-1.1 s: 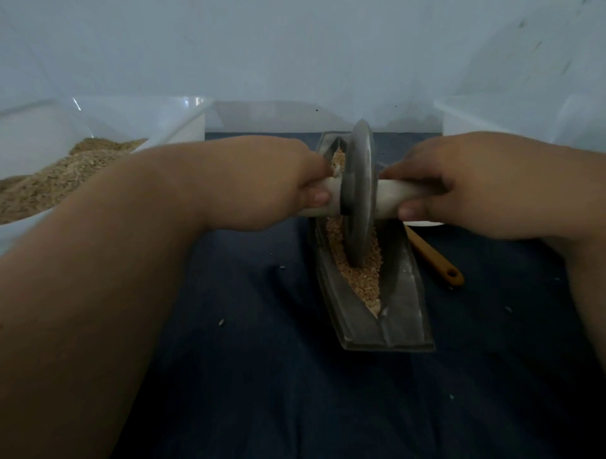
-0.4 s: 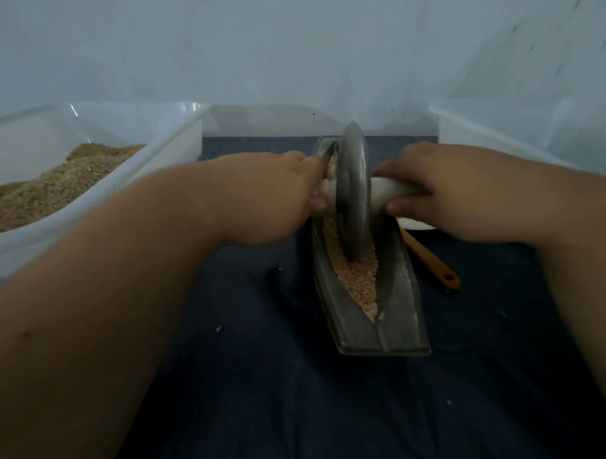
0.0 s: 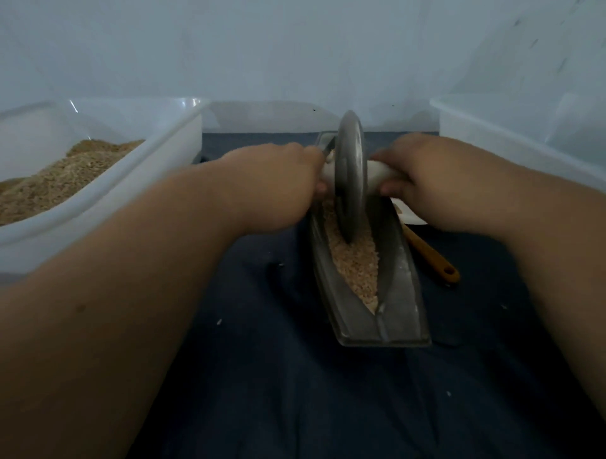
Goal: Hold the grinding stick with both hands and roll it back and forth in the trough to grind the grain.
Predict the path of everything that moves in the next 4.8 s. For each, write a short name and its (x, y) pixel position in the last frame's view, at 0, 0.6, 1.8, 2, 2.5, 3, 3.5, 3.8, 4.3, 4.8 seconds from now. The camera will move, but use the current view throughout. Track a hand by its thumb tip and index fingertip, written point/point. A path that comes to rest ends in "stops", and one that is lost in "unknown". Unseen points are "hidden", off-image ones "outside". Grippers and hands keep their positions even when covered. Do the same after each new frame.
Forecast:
metal grinding wheel with white handle: (350, 177) (354, 190) (356, 191) (346, 161) (352, 187) (349, 164) (354, 189) (362, 204) (346, 164) (359, 203)
left hand: (325, 180)/(307, 180) (327, 202)/(308, 185) (326, 202)/(302, 195) (322, 164)/(307, 161) (324, 200)/(301, 191) (323, 167)/(311, 156) (330, 198)/(303, 193) (327, 212)/(296, 206) (323, 171)/(314, 155) (329, 209)/(298, 212)
right hand: (377, 185)/(366, 175) (382, 205)/(363, 183) (384, 206)/(362, 182) (373, 171)/(363, 149) (379, 202)/(361, 176) (374, 179)/(363, 153) (383, 203)/(362, 172) (408, 211)/(369, 196) (369, 177)/(360, 140) (393, 209)/(363, 190)

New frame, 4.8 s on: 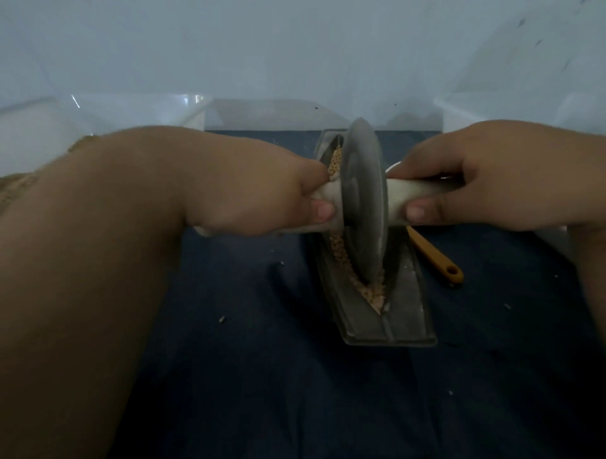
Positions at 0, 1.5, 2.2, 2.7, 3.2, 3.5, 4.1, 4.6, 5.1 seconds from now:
metal grinding wheel with white handle: (364, 202) (349, 164) (351, 158) (367, 203) (350, 156) (347, 163) (354, 163) (355, 187) (347, 165)
left hand: (334, 207)/(301, 210) (328, 171)/(314, 161) (328, 162)/(315, 149) (335, 213)/(306, 202) (328, 162)/(318, 152) (327, 172)/(312, 162) (329, 164)/(310, 146) (281, 206)/(296, 182) (298, 170)/(295, 164)
right hand: (398, 208)/(367, 188) (372, 181)/(362, 140) (376, 173)/(366, 142) (398, 222)/(371, 191) (373, 175)/(367, 137) (368, 179)/(360, 139) (386, 176)/(370, 135) (407, 211)/(385, 191) (407, 172)/(410, 164)

